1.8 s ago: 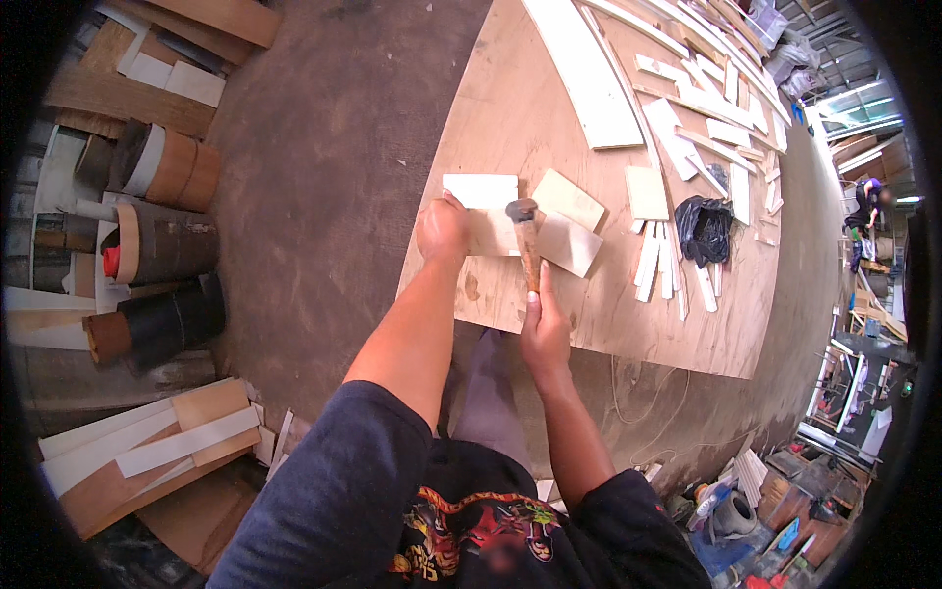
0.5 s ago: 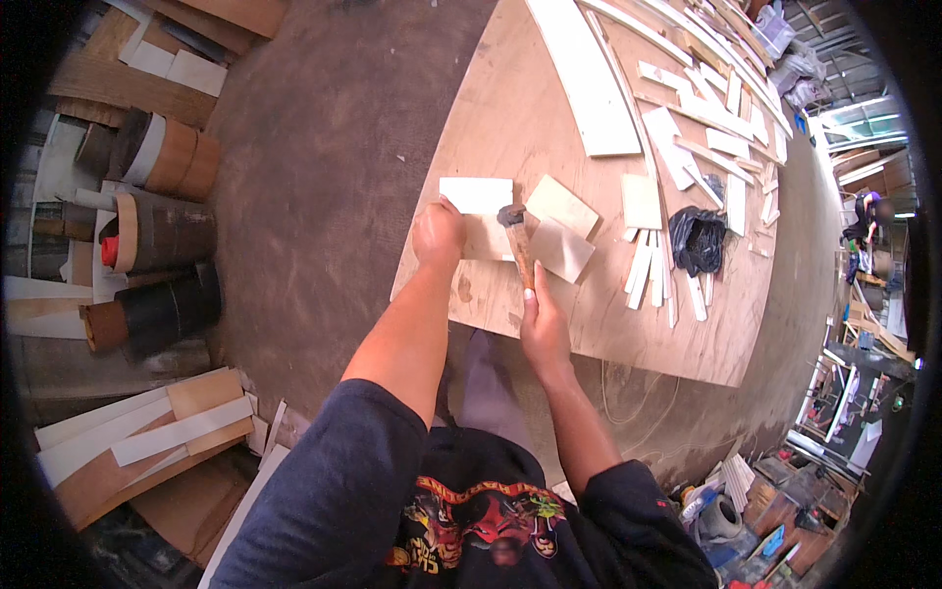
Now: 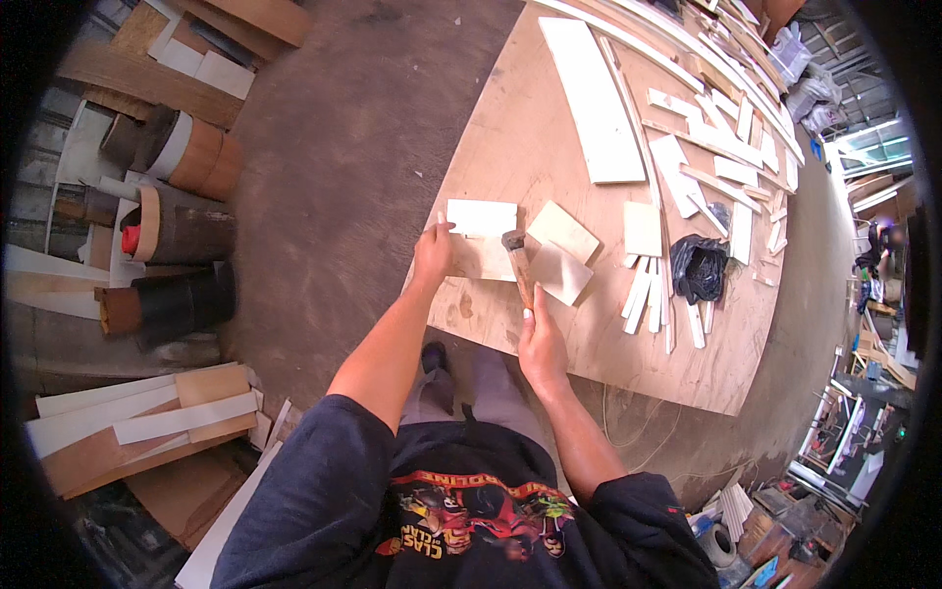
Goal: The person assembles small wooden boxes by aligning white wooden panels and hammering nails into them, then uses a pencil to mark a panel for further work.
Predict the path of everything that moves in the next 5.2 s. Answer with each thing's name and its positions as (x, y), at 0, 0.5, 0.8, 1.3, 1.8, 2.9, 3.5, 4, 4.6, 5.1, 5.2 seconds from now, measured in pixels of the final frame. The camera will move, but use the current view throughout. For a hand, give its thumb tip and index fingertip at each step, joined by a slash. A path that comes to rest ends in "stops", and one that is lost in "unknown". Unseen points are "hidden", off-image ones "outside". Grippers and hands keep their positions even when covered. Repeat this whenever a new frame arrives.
claw hammer with wooden handle: (523, 275) (502, 273) (484, 274) (477, 276) (482, 267) (485, 269) (480, 271) (483, 272) (576, 274) (581, 332) (581, 332)
left hand: (446, 217)/(453, 229) (455, 217)/(461, 237) (459, 214)/(465, 235) (458, 215)/(466, 239) (459, 219)/(465, 242) (460, 214)/(464, 237) (456, 217)/(461, 241) (459, 218)/(462, 239) (452, 216)/(455, 239) (441, 178)/(450, 213) (446, 166)/(452, 203)
right hand: (528, 313)/(542, 284) (521, 312)/(531, 283) (504, 312)/(515, 283) (499, 312)/(513, 282) (502, 311)/(516, 279) (500, 307)/(514, 276) (501, 308)/(514, 277) (498, 308)/(511, 277) (568, 301)/(582, 274) (512, 246)/(517, 221) (520, 233)/(528, 217)

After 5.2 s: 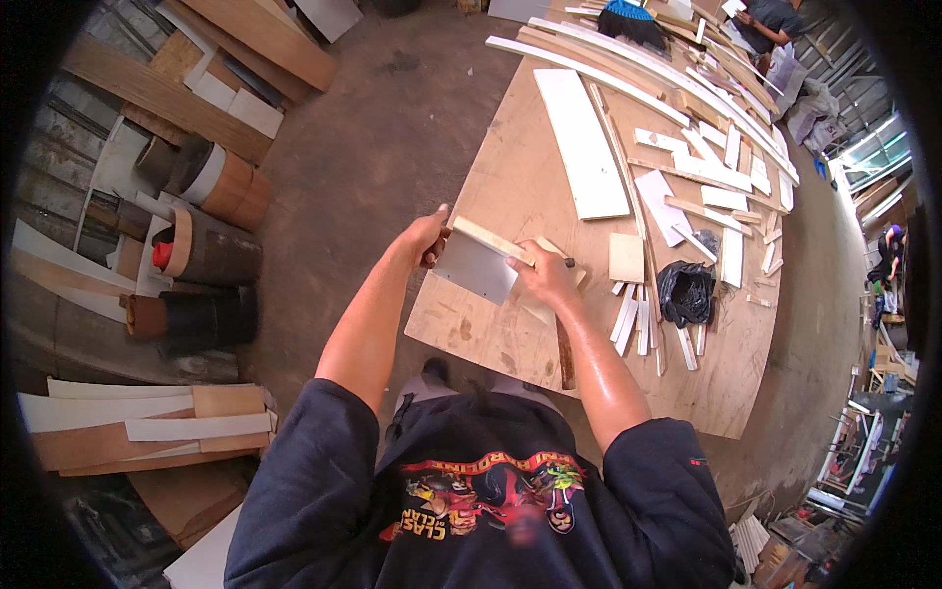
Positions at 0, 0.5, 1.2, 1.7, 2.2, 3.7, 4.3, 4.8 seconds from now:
partly assembled white wooden box: (480, 261) (486, 219) (509, 260) (529, 316) (547, 424) (524, 432) (519, 334) (516, 271)
left hand: (449, 206)/(454, 238) (449, 209)/(424, 196) (471, 273)/(452, 229) (463, 310)/(463, 269) (524, 433)/(512, 389) (494, 443)/(514, 419) (498, 355)/(474, 315) (504, 295)/(480, 269)
right hand: (510, 262)/(518, 249) (516, 232)/(531, 226) (566, 302)/(575, 281) (597, 351)/(601, 333) (574, 459)/(585, 439) (560, 502)/(575, 470) (546, 368)/(554, 363) (546, 299)/(550, 295)

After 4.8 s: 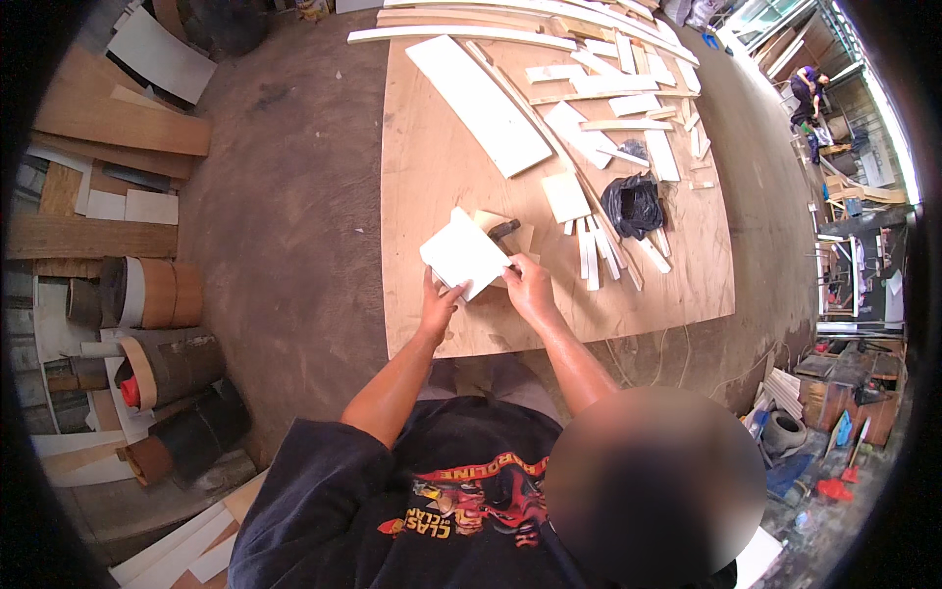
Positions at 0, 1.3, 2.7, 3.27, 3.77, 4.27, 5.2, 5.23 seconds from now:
partly assembled white wooden box: (465, 255) (445, 217) (453, 216) stops
white rectangular plank: (662, 155) (662, 155) (662, 155) (662, 155) (662, 155) (662, 155) (678, 183) (677, 184)
left hand: (463, 282)/(428, 266) (456, 239)/(411, 241) (546, 204)/(543, 210) (549, 233)/(535, 223) (566, 277)/(549, 264) (633, 236)/(620, 231) (660, 191)/(655, 197) (661, 193)/(656, 198)
right hand: (504, 269)/(507, 264) (532, 260)/(541, 243) (561, 225)/(569, 205) (560, 235)/(558, 223) (574, 296)/(579, 282) (623, 247)/(626, 232) (670, 196)/(660, 203) (672, 199)/(662, 206)

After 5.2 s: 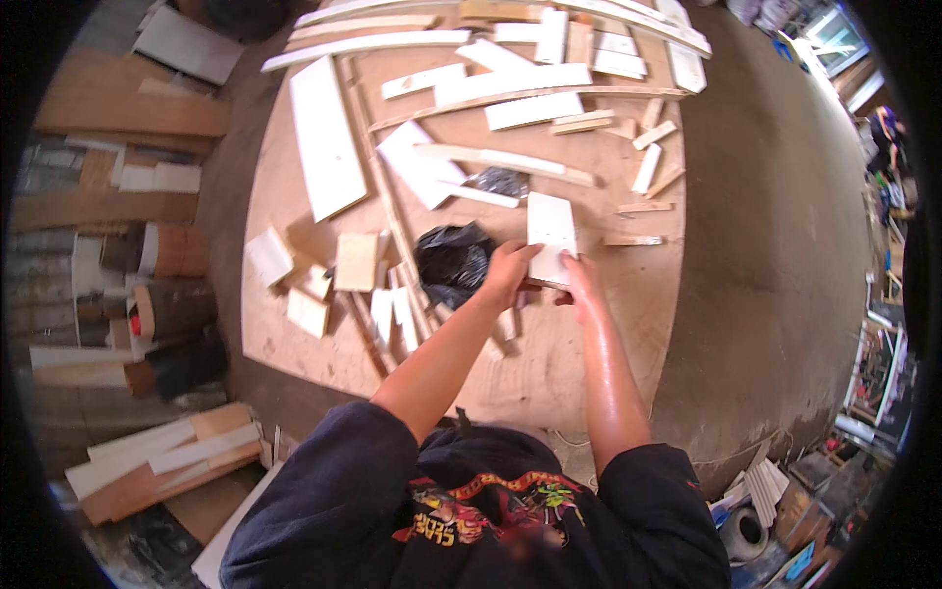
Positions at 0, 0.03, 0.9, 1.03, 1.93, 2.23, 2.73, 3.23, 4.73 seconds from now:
white rectangular plank: (551, 239) (542, 242) (300, 421) (287, 412) (272, 285) (297, 242) (306, 231) (309, 229) (313, 229)
dark pencil: hidden hidden (328, 391) (320, 383) (255, 268) (281, 215) (292, 198) stops
left hand: (537, 244)/(539, 249) (534, 247)/(537, 252) (279, 391)/(287, 385) (267, 388)/(274, 381) (259, 269)/(262, 252) (284, 218)/(292, 203) (297, 209)/(309, 195) (297, 206)/(312, 199) (303, 200)/(315, 201)
right hand: (563, 251)/(552, 258) (561, 256)/(549, 263) (315, 396)/(329, 386) (309, 391)/(323, 377) (323, 306)/(336, 290) (339, 269)/(354, 263) (347, 260)/(361, 253) (350, 261)/(366, 255) (359, 257)/(365, 256)

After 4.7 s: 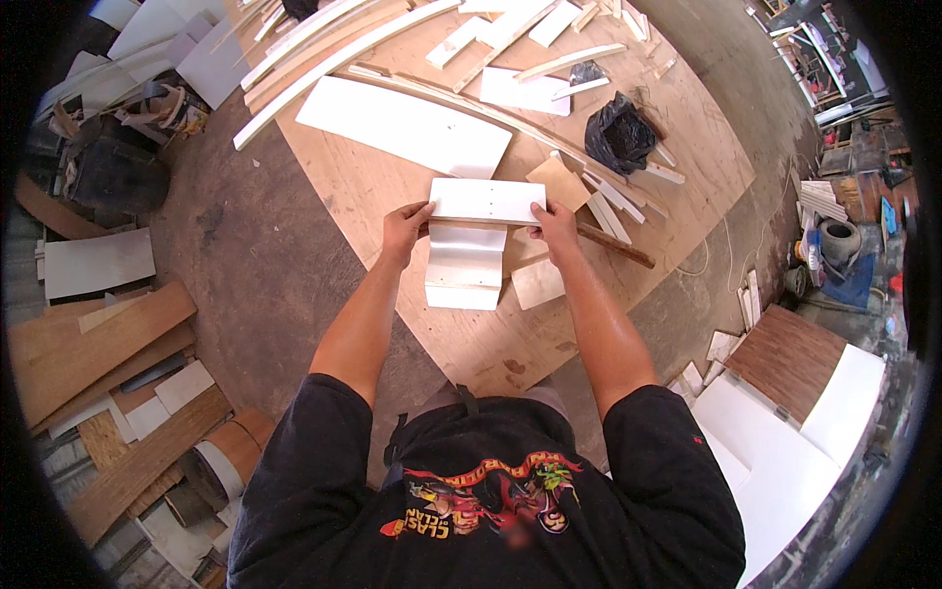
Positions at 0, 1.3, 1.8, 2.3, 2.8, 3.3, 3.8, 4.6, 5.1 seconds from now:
partly assembled white wooden box: (464, 267) (464, 267) (471, 287) (531, 313) (580, 328) (561, 370) (547, 383) (561, 376) (555, 375)
white rectangular plank: (487, 202) (479, 212) (476, 222) (540, 236) (574, 262) (561, 308) (532, 325) (539, 321) (539, 321)
small pale wooden panel: (523, 249) (523, 249) (523, 249) (523, 249) (523, 249) (523, 249) (523, 249) (484, 262) (477, 252)
left hand: (431, 203)/(431, 204) (424, 203)/(425, 210) (431, 220)/(440, 241) (456, 258)/(472, 274) (504, 280)/(509, 287) (486, 327)/(499, 325) (478, 345)/(491, 352) (491, 349)/(509, 353) (486, 344)/(505, 348)
right hand: (532, 204)/(530, 204) (527, 205)/(524, 205) (527, 227)/(523, 223) (584, 247)/(581, 243) (616, 263)/(609, 257) (607, 294)/(600, 289) (558, 292)/(557, 275) (492, 258)/(491, 224) (483, 234)/(475, 220)

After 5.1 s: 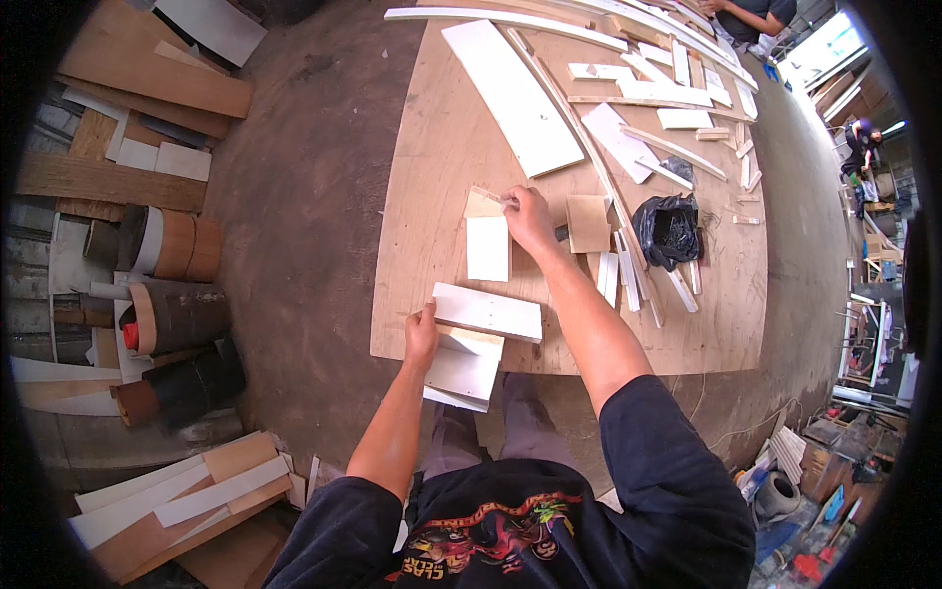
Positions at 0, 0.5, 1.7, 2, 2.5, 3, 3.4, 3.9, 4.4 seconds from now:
partly assembled white wooden box: (462, 368) (459, 368) (465, 315) (462, 320) (464, 320) (463, 319) (462, 319) stops
white rectangular plank: (487, 312) (487, 312) (502, 262) (494, 269) stops
small pale wooden panel: (487, 203) (519, 210) stops
small whitish wooden panel: (487, 249) (495, 265) (502, 236) stops
left hand: (430, 299)/(441, 319) (431, 296)/(440, 315) (430, 231)/(457, 269) (425, 230)/(459, 251) (435, 229)/(460, 249) (454, 239)/(468, 249) (456, 242)/(468, 254) (454, 247)/(456, 247) (408, 234)/(447, 262)
right hand: (503, 212)/(506, 196) (504, 268)/(503, 256) (512, 308)/(516, 263) (503, 313)/(506, 271) (507, 311)/(508, 269) (503, 313)/(503, 270) (507, 317)/(502, 273) (509, 312)/(498, 271) (502, 312)/(509, 266)

